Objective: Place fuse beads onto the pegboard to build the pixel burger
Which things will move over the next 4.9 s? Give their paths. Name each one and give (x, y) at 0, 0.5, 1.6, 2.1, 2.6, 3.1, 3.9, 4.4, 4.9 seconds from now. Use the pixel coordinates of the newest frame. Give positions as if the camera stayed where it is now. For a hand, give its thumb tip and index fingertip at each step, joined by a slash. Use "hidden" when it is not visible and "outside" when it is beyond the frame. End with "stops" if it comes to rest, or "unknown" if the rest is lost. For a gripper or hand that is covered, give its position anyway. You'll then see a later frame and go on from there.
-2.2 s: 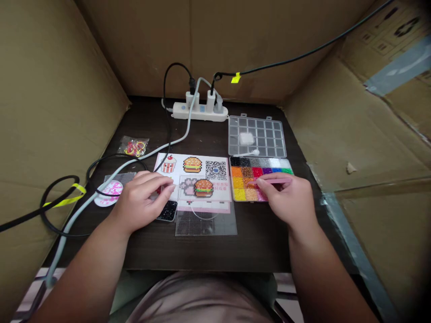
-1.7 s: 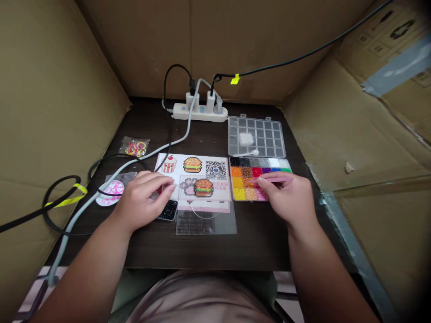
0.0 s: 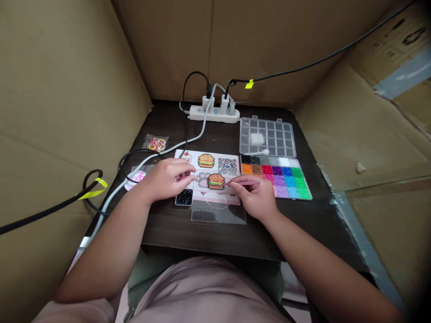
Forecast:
pink tweezers: (239, 183) (241, 183) (278, 176) (278, 176) (277, 175) (280, 174) (240, 184) stops
right hand: (231, 182)/(230, 184) (234, 181)/(233, 183) (267, 175)/(267, 177) (267, 175)/(267, 177) (266, 175)/(266, 176) (265, 171)/(266, 172) (231, 183)/(230, 185) stops

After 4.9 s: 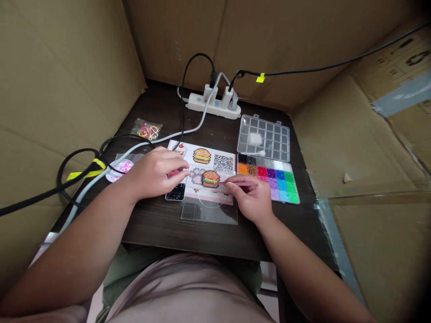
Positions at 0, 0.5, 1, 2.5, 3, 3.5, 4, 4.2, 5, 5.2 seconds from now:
pink tweezers: (236, 184) (269, 177) (276, 179) (278, 177) (274, 177) (276, 177) (264, 178) (239, 184) stops
right hand: (227, 182)/(226, 184) (256, 174)/(257, 175) (264, 176)/(263, 178) (266, 173)/(264, 175) (265, 173)/(263, 176) (264, 173)/(263, 176) (252, 174)/(251, 175) (230, 181)/(228, 183) stops

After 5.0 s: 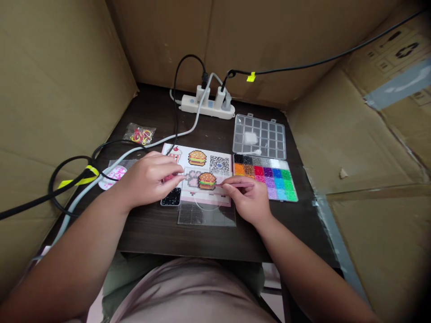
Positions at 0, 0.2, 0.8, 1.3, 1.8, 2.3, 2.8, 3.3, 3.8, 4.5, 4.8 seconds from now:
pink tweezers: (233, 185) (234, 185) (272, 178) (271, 178) (270, 179) (269, 179) (269, 179) (263, 179) (235, 183) stops
right hand: (225, 184)/(223, 186) (226, 183)/(224, 185) (263, 173)/(261, 175) (261, 174)/(259, 177) (259, 175)/(259, 179) (259, 175)/(259, 178) (259, 175)/(258, 177) (250, 176)/(250, 177) (227, 182)/(225, 184) stops

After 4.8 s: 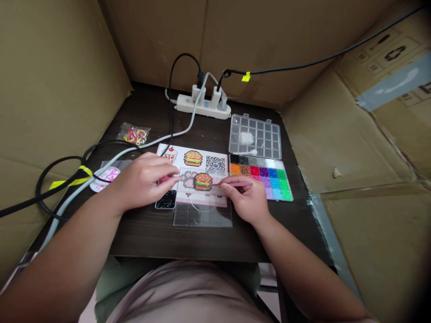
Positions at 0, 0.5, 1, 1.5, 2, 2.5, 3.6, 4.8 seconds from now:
pink tweezers: (231, 184) (271, 177) (264, 179) (265, 179) (268, 178) (244, 184) (229, 187) (229, 187)
right hand: (223, 183)/(221, 185) (258, 174)/(259, 175) (254, 176)/(254, 178) (254, 176)/(254, 178) (257, 175)/(256, 177) (235, 181)/(234, 181) (219, 185)/(216, 187) (219, 185)/(216, 187)

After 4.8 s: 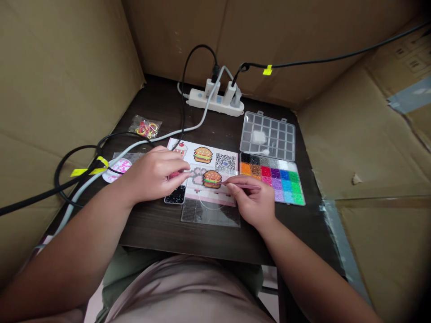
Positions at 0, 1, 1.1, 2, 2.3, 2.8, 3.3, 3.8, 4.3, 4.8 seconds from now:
left hand: (190, 173)/(189, 173) (189, 173)/(189, 174) (189, 173)/(189, 173) (189, 173)/(189, 173) (190, 175)/(190, 173) (204, 188)/(207, 180) (208, 191)/(211, 184) stops

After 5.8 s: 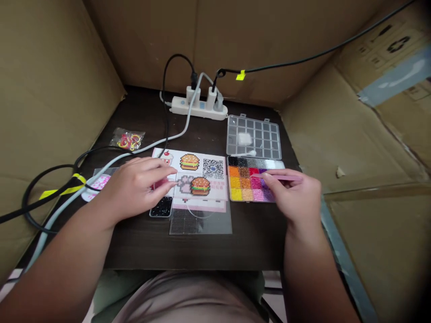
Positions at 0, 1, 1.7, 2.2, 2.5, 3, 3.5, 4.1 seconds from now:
pink tweezers: (276, 177) (270, 180) (273, 179) (245, 182) (231, 188) (228, 190) stops
right hand: (263, 174)/(265, 173) (255, 177)/(256, 178) (258, 176)/(259, 176) (233, 180)/(234, 180) (220, 187)/(218, 188) (219, 189)/(216, 191) stops

